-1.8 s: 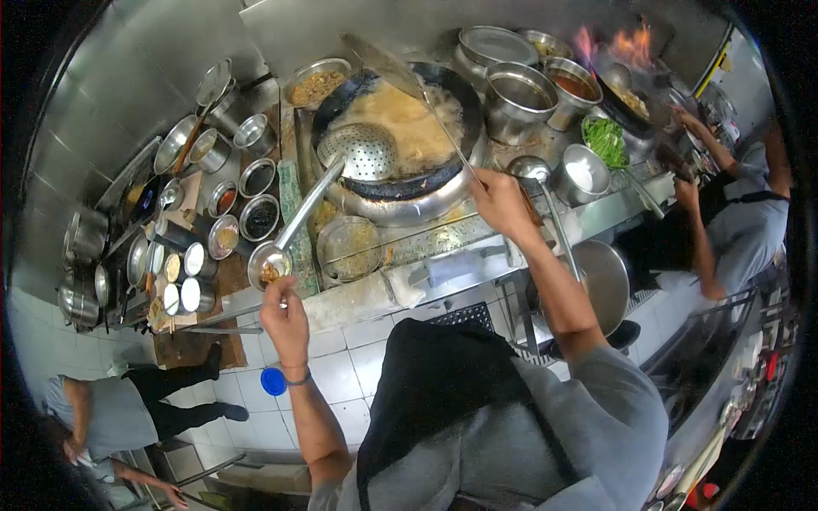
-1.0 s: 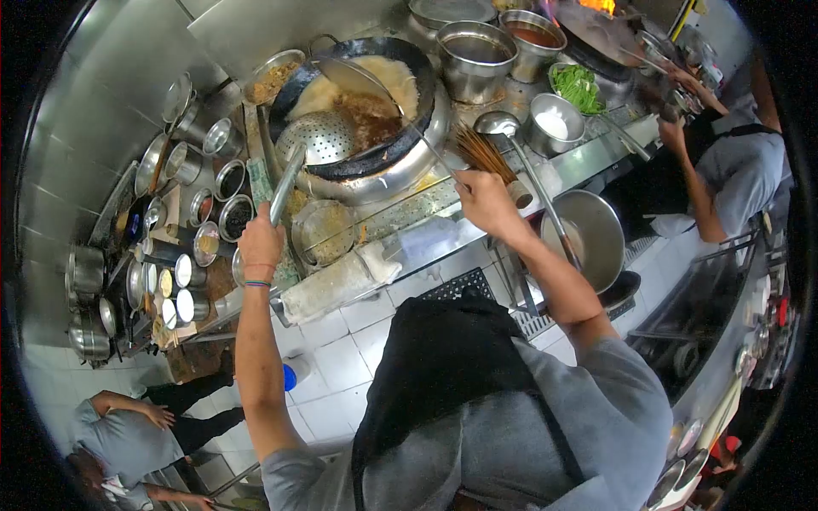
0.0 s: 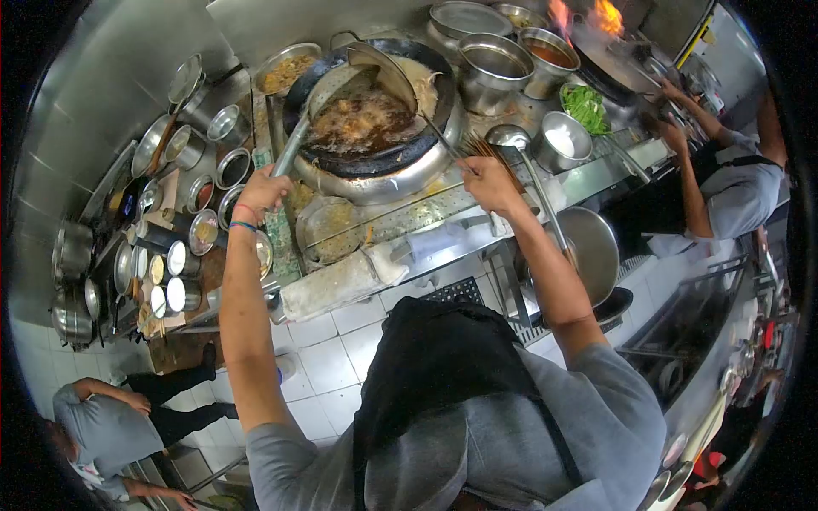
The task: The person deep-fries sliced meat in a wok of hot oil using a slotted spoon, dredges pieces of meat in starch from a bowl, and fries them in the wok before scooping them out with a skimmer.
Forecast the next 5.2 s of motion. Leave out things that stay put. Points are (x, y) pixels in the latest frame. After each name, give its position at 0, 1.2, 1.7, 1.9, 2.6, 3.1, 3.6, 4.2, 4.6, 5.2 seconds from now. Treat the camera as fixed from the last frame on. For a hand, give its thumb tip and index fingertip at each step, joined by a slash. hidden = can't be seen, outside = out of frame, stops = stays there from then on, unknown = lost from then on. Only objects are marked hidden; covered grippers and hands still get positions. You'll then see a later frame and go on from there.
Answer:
perforated steel skimmer: (336, 89) (328, 86) (329, 101) (332, 106) (362, 133) (357, 136) (351, 135) (345, 133) stops
wire mesh strainer: (385, 77) (379, 73) (394, 91) (391, 85) (358, 46) (351, 30) (337, 58) (386, 40) (346, 43) (356, 38)
left hand: (290, 182)/(287, 177) (293, 180)/(286, 178) (305, 193)/(311, 193) (301, 212)/(308, 206) (296, 221)/(290, 202) (299, 229)/(288, 213) (292, 226)/(281, 207) (302, 230)/(292, 207) (304, 233)/(293, 211) (296, 261)/(279, 245)
right hand: (464, 174)/(459, 166) (472, 159)/(470, 154) (473, 170)/(467, 165) (493, 179)/(485, 173) (496, 152)/(490, 143) (466, 139)/(457, 128) (455, 152)/(446, 142) (473, 140)/(467, 135) (448, 146)/(442, 139) (458, 138)/(454, 131)

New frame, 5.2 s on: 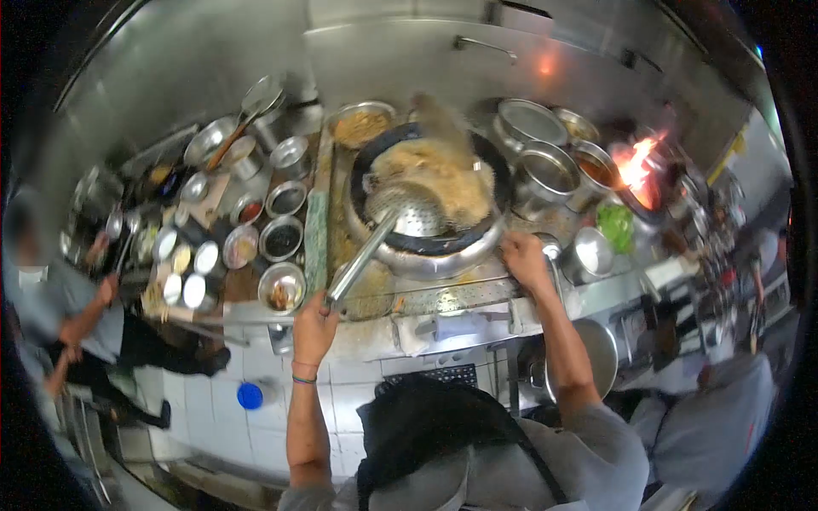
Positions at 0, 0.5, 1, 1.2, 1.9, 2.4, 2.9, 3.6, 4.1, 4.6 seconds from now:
wire mesh strainer: (444, 128) (469, 136) (441, 165) (445, 133) (526, 111) (515, 81) (427, 145) (415, 167) (422, 201) (448, 156)
left hand: (337, 311)/(325, 291) (358, 416)/(359, 410) (361, 465)/(362, 466) (359, 461)/(363, 454) (362, 445)/(368, 452) (372, 461)/(375, 470) (377, 509)/(374, 510) (389, 498)/(389, 498) (392, 508)/(391, 504) (381, 503)/(381, 499)
right hand: (507, 243)/(504, 235) (520, 250)/(517, 256) (507, 269)/(501, 273) (517, 253)/(514, 263) (563, 152)/(561, 149) (573, 174)/(567, 171) (510, 239)/(507, 232) (502, 255)/(498, 249) (503, 268)/(507, 265) (517, 268)/(516, 262)

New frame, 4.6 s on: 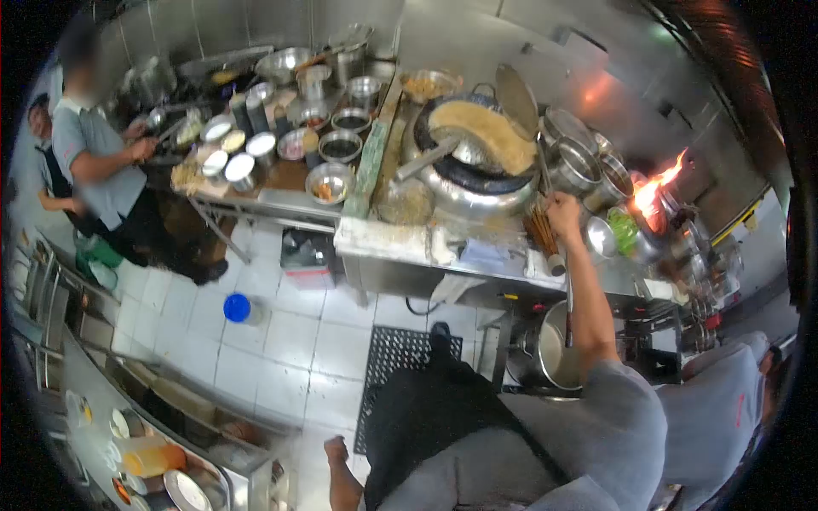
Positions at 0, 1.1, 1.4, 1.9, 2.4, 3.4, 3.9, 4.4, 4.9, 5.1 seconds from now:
wire mesh strainer: (516, 100) (485, 103) (461, 86) (483, 113) (547, 96) (522, 109) (532, 128) (547, 138) (531, 133) (545, 123)
left hand: (345, 442)/(345, 439) (350, 405)/(350, 400) (351, 401)/(351, 397) (352, 405)/(351, 401) (346, 412)/(347, 409) (424, 178)/(420, 185) (437, 180)/(430, 159) (449, 181)/(443, 163) (425, 176)/(419, 156) (422, 175)/(411, 157)
right hand: (548, 196)/(547, 194) (534, 172)/(531, 169) (530, 175)/(529, 170) (537, 180)/(533, 176) (562, 189)/(559, 187) (554, 218)/(551, 213) (524, 232)/(524, 225) (538, 231)/(539, 226) (529, 219)/(529, 212) (528, 217)/(530, 213)

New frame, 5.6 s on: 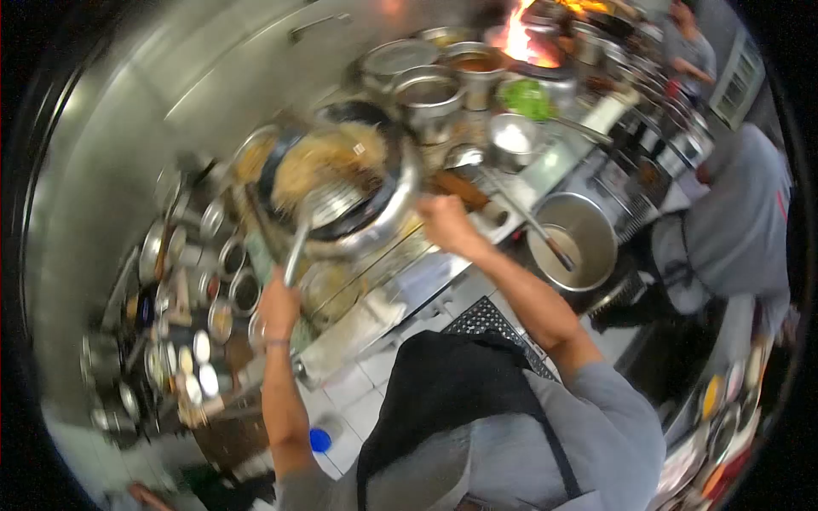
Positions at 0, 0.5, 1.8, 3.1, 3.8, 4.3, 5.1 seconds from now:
perforated steel skimmer: (329, 204) (312, 170) hidden hidden (313, 161) (300, 169) (323, 208)
wire mesh strainer: (343, 147) (329, 147) (361, 165) (366, 166) (342, 155) (325, 148) hidden
golden fried meat chunks: hidden (327, 196) hidden hidden (342, 172) (327, 183) hidden
left hand: (290, 290)/(280, 275) (285, 267)/(280, 264) (361, 238)/(351, 230) (324, 247)/(321, 251) (308, 253)/(305, 255) (295, 255)/(293, 258) (284, 295)/(278, 277)
right hand: (425, 217)/(419, 213) (425, 212)/(422, 209) (417, 246)/(420, 239) (420, 250)/(425, 251) (423, 231)/(419, 225) (420, 225)/(418, 223) (431, 241)/(428, 232)

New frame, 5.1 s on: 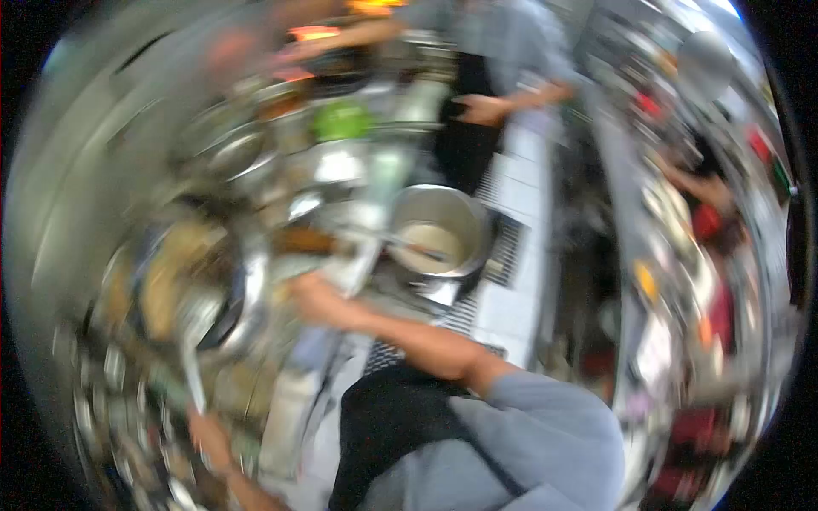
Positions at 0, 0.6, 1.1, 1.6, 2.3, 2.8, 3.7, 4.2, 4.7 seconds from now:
perforated steel skimmer: (198, 313) (192, 315) (188, 316) (191, 320) (183, 334) (186, 327) (151, 270) (138, 308) (176, 407)
wire mesh strainer: hidden hidden (238, 206) (174, 174) (174, 274) (163, 270) (132, 250) (146, 198) (143, 264)
fried meat strips: hidden hidden hidden hidden (176, 274) (161, 271) (139, 255) (139, 317) (180, 413)

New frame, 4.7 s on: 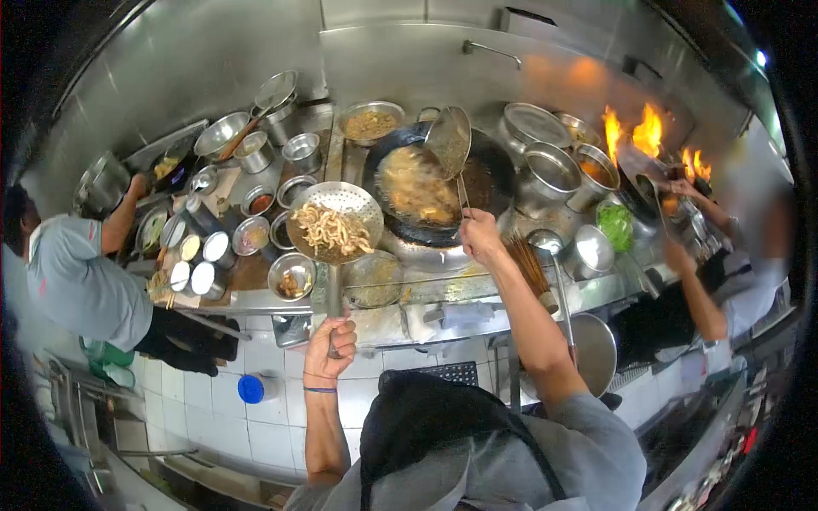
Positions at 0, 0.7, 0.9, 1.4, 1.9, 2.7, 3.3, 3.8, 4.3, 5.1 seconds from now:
perforated steel skimmer: (335, 224) (359, 231) (358, 231) (355, 238) (362, 259) (365, 269) stops
wire mesh strainer: (449, 143) (408, 147) (408, 153) (395, 159) (494, 132) (431, 162) (483, 141) (493, 165) (456, 125) (364, 102)
fried meat strips: (332, 230) (357, 237) (357, 236) (352, 235) (358, 267) (360, 278) stops
left hand: (338, 319)/(344, 312) (355, 316)/(362, 312) (354, 317)/(362, 313) (348, 323)/(354, 318) (351, 351)/(358, 345) (348, 396)/(353, 396) (382, 453)/(376, 452) (373, 450)/(370, 448) (367, 417)/(362, 419) (329, 417)/(333, 420)
right hand: (465, 224)/(461, 215) (451, 233)/(444, 221) (450, 242)/(443, 230) (489, 281)/(478, 266) (533, 240)/(526, 226) (489, 244)/(479, 233) (518, 246)/(511, 239) (518, 244)/(513, 236) (516, 218)/(510, 208) (459, 153)/(451, 142)

